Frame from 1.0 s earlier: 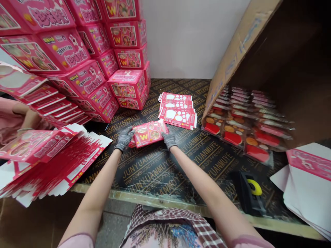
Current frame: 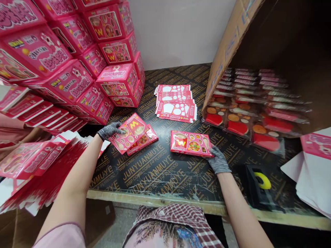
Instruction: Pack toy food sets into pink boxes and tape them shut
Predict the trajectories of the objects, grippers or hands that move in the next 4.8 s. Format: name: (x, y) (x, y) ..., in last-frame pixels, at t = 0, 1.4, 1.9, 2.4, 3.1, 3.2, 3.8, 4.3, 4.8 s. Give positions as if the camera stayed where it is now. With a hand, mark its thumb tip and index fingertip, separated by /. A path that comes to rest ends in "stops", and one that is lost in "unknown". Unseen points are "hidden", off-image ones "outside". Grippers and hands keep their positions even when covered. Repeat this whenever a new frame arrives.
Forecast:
pink toy food box: (191, 144) (142, 133) (135, 135) (149, 136) stops
pink toy food box: (127, 132) (136, 141) stops
pink toy food box: (25, 158) (25, 158) hidden hidden (202, 153) (214, 162) (258, 203) (269, 204) (241, 192)
pink toy food box: (48, 161) (48, 161) hidden hidden (240, 181) stops
left hand: (128, 135)/(125, 131) (127, 144)/(121, 140) unknown
right hand: (208, 149)/(211, 145) (151, 131)/(153, 127) (128, 151)/(128, 145) (276, 196)/(276, 196) (285, 210)/(281, 209) (283, 212)/(277, 212) (320, 231)/(285, 214) (302, 217)/(291, 239) (301, 222)/(257, 193)

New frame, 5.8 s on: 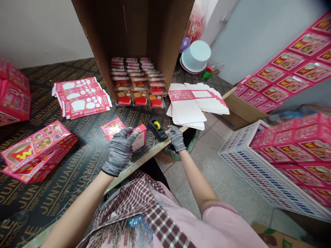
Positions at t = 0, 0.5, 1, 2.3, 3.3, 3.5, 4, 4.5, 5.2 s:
pink toy food box: (137, 138) (140, 140) (141, 138) (28, 153) stops
pink toy food box: (113, 130) (113, 130) (113, 130) (113, 136) (118, 151) (116, 146) (106, 133) (116, 153) (109, 152)
left hand: (130, 139)/(138, 131) (130, 139)/(136, 131) (135, 142)/(138, 135) (22, 145)/(21, 141) (125, 176)/(121, 165) (120, 163)/(114, 155) (110, 151)/(109, 137) (110, 143)/(116, 135) (116, 151)/(119, 144)
right hand: (166, 132)/(166, 132) (170, 136)/(168, 138) (145, 135)/(138, 143) (131, 142)/(131, 134) (165, 135)/(165, 135) (168, 138)/(168, 139) (173, 139)/(172, 141) (141, 140)/(135, 140) (125, 145)/(123, 154)

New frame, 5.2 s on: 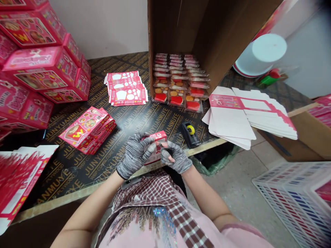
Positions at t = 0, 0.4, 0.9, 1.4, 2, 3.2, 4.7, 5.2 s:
pink toy food box: (155, 147) (154, 134) (157, 139) (164, 133) (164, 134) (166, 140) (87, 132) (87, 131)
stack of flat pink cartons: (22, 179) (22, 179) (22, 179) (22, 179) (22, 179) (22, 179) (22, 179) outside
left hand: (152, 144)/(155, 139) (138, 135)/(128, 121) (150, 136)/(151, 124) (156, 135)/(164, 127) (160, 132)/(165, 127) (161, 143)/(158, 133) (79, 126)/(80, 128) outside
right hand: (161, 142)/(158, 149) (162, 157)/(151, 160) (163, 136)/(165, 123) (195, 139)/(197, 141) (201, 145)/(202, 148) (168, 140)/(168, 136) unknown

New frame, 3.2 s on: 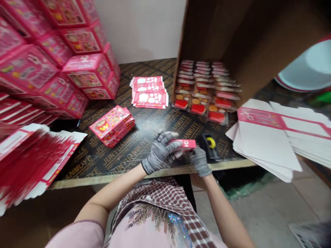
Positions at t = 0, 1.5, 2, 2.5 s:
pink toy food box: (182, 147) (110, 126) stops
stack of flat pink cartons: (34, 162) (34, 162) (25, 168) (19, 170)
left hand: (177, 149)/(176, 139) (106, 120)/(105, 122) (31, 153)/(17, 144) (29, 154)/(21, 148)

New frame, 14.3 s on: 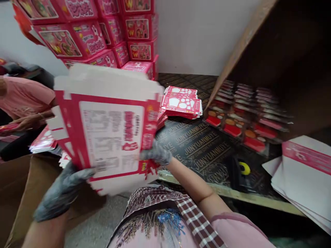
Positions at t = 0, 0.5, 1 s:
stack of flat pink cartons: (108, 129) (193, 139) (187, 124)
right hand: (134, 156)/(135, 142) (206, 150)/(208, 133) (191, 139)/(201, 126)

